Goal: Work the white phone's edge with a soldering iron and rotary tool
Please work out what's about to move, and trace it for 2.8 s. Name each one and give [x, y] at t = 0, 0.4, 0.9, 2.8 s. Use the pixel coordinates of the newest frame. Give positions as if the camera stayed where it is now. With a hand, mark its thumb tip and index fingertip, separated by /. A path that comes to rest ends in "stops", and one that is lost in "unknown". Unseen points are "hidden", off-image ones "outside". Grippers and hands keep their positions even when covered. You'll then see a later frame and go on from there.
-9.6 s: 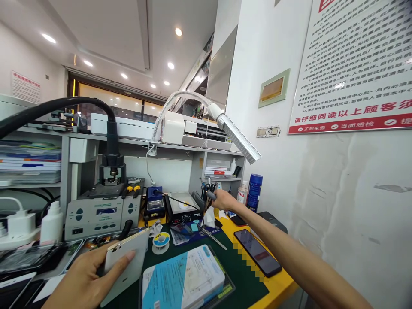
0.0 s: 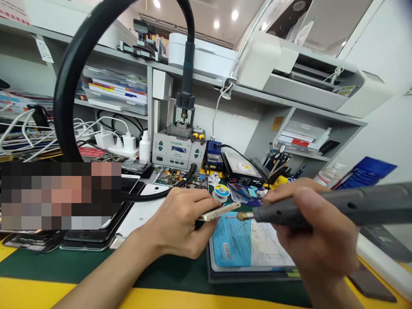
white phone: [218, 212] [213, 207] [206, 193] [195, 197]
gray rotary tool: [328, 209] [322, 181] [307, 178] [209, 234]
left hand: [212, 217]/[222, 212] [211, 210]/[219, 205] [214, 194]/[210, 197] [199, 192]/[197, 193]
right hand: [281, 188]/[270, 205] [283, 168]/[267, 186] [280, 163]/[260, 176] [197, 246]/[207, 209]

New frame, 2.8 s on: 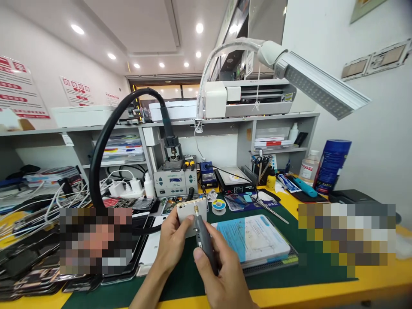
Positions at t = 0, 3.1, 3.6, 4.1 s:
white phone: [191, 215] [185, 221] [184, 224] [184, 229]
gray rotary tool: [204, 240] hidden hidden [234, 272]
left hand: [192, 211]/[193, 212] [182, 206]/[181, 204] [181, 210]/[181, 207] [178, 218]/[179, 218]

